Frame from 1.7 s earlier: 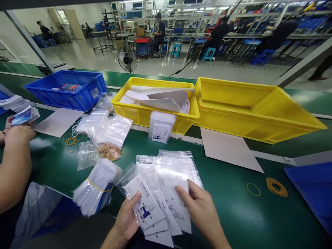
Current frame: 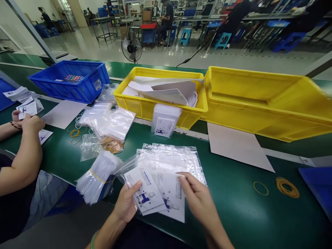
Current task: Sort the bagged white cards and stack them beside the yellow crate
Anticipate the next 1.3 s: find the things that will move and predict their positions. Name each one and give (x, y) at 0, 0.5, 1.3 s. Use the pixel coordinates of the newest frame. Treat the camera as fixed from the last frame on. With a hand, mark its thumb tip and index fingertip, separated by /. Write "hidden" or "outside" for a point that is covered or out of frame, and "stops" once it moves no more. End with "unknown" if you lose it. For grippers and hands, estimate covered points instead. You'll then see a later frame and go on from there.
bagged white card: (171, 195) (174, 183) hidden
stack of bagged white cards: (171, 163) (171, 163) (166, 173)
left hand: (142, 180)/(144, 172) (141, 182)/(145, 176) (158, 179)/(145, 160)
right hand: (177, 176)/(168, 177) (183, 163)/(175, 165) (176, 166)/(180, 165)

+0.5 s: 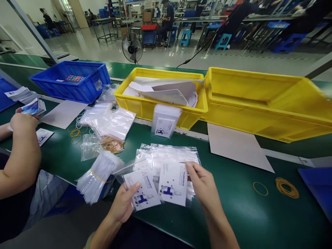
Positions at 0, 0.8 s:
stack of bagged white cards: (166, 160) (166, 173)
left hand: (141, 182)/(144, 176) (158, 179)/(145, 160)
right hand: (182, 163)/(174, 165) (176, 166)/(180, 165)

